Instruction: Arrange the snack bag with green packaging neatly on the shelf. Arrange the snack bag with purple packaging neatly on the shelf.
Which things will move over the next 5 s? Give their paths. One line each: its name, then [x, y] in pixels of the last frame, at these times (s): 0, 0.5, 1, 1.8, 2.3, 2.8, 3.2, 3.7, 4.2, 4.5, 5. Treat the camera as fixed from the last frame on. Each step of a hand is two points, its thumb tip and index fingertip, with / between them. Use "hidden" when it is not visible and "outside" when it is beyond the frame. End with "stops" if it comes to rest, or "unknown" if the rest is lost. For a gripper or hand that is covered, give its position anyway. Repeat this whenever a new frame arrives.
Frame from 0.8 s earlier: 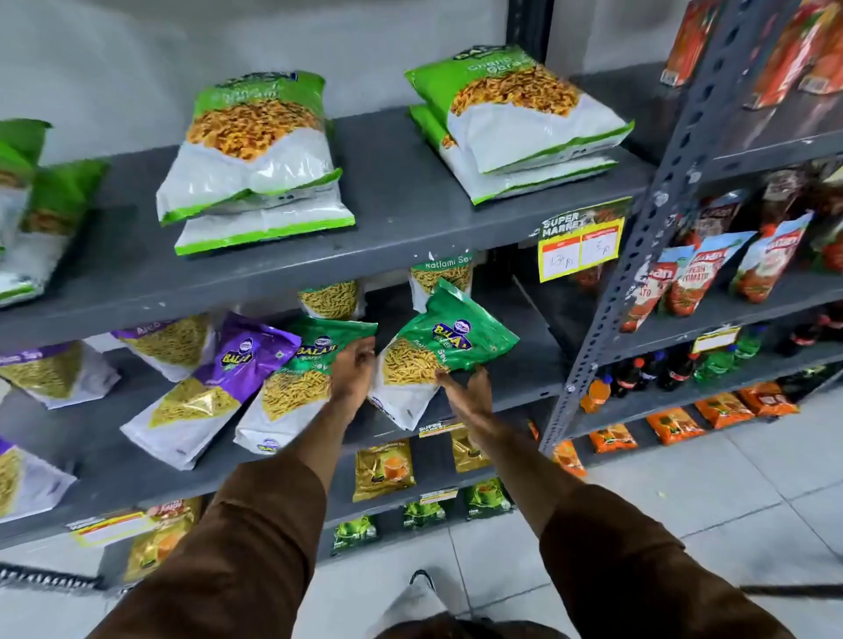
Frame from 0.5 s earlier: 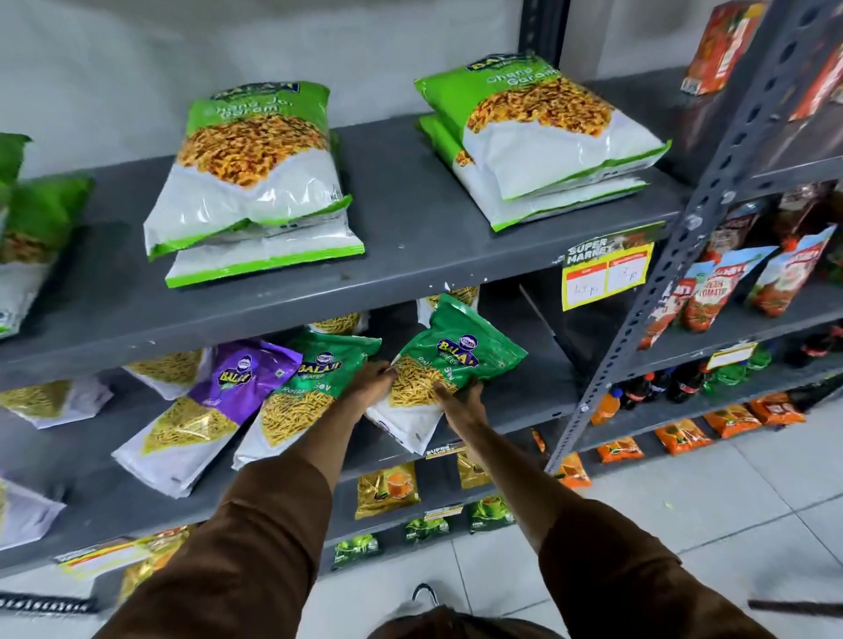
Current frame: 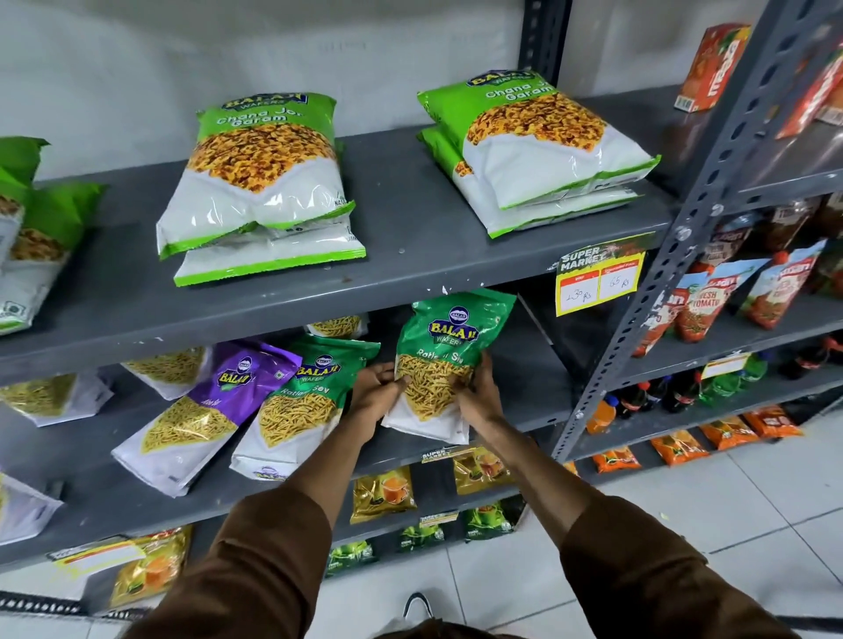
green Ratlami Sev pouch: [441, 364] [465, 340] [477, 346] [484, 354] stops
green Ratlami Sev pouch: [300, 404] [300, 404] [300, 404] [300, 404] [301, 423] [312, 433] [325, 398] [339, 382] [332, 380] stops
purple Aloo Sev pouch: [204, 415] [204, 415] [204, 415] [204, 415] [204, 415] [204, 415] [204, 415] [204, 415] [225, 417] [212, 425] [148, 478]
left hand: [409, 385]/[397, 374] [454, 365]/[444, 348] [459, 379]/[440, 367] [256, 422]/[266, 429] [275, 458]/[277, 453] [282, 494]/[278, 462] [313, 440]/[299, 405] [328, 421]/[311, 393] [159, 417]/[171, 404] [159, 434]/[160, 445] [63, 533]/[70, 507]
right hand: [450, 382]/[475, 349] [485, 356]/[509, 307] [499, 365]/[521, 323] [350, 425]/[352, 423] [317, 462]/[329, 439] [346, 497]/[361, 454] [371, 432]/[374, 386] [371, 407]/[380, 380] [225, 445]/[241, 436] [189, 452]/[216, 429] [120, 540]/[164, 478]

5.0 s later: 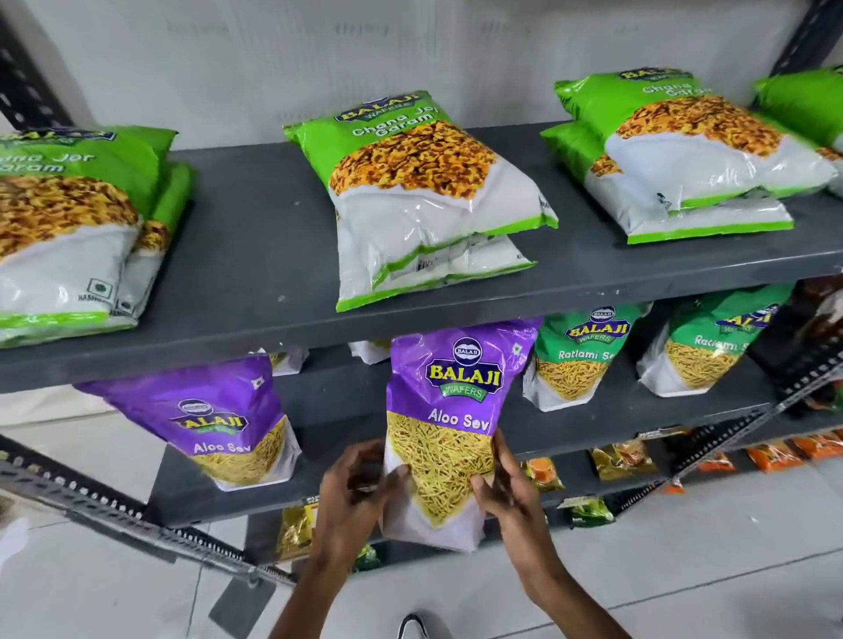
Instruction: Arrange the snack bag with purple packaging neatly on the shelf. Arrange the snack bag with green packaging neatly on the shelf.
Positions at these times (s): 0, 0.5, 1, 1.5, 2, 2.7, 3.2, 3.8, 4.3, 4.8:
purple Aloo Sev pouch: [448, 432] [417, 407] [396, 383] stops
left hand: [404, 474]/[393, 452] [393, 458]/[378, 424] [377, 412]/[363, 393] [382, 415]/[356, 388] [377, 420]/[353, 400] [382, 412]/[359, 393] [514, 399]/[506, 377] [594, 366]/[565, 352] [600, 364]/[549, 349] [716, 377]/[678, 341]
right hand: [470, 485]/[482, 432] [448, 451]/[450, 400] [415, 396]/[420, 363] [416, 413]/[432, 368] [415, 416]/[425, 386] [408, 417]/[426, 378] [566, 373]/[594, 358] [597, 361]/[596, 347] [604, 362]/[595, 350] [756, 356]/[774, 340]

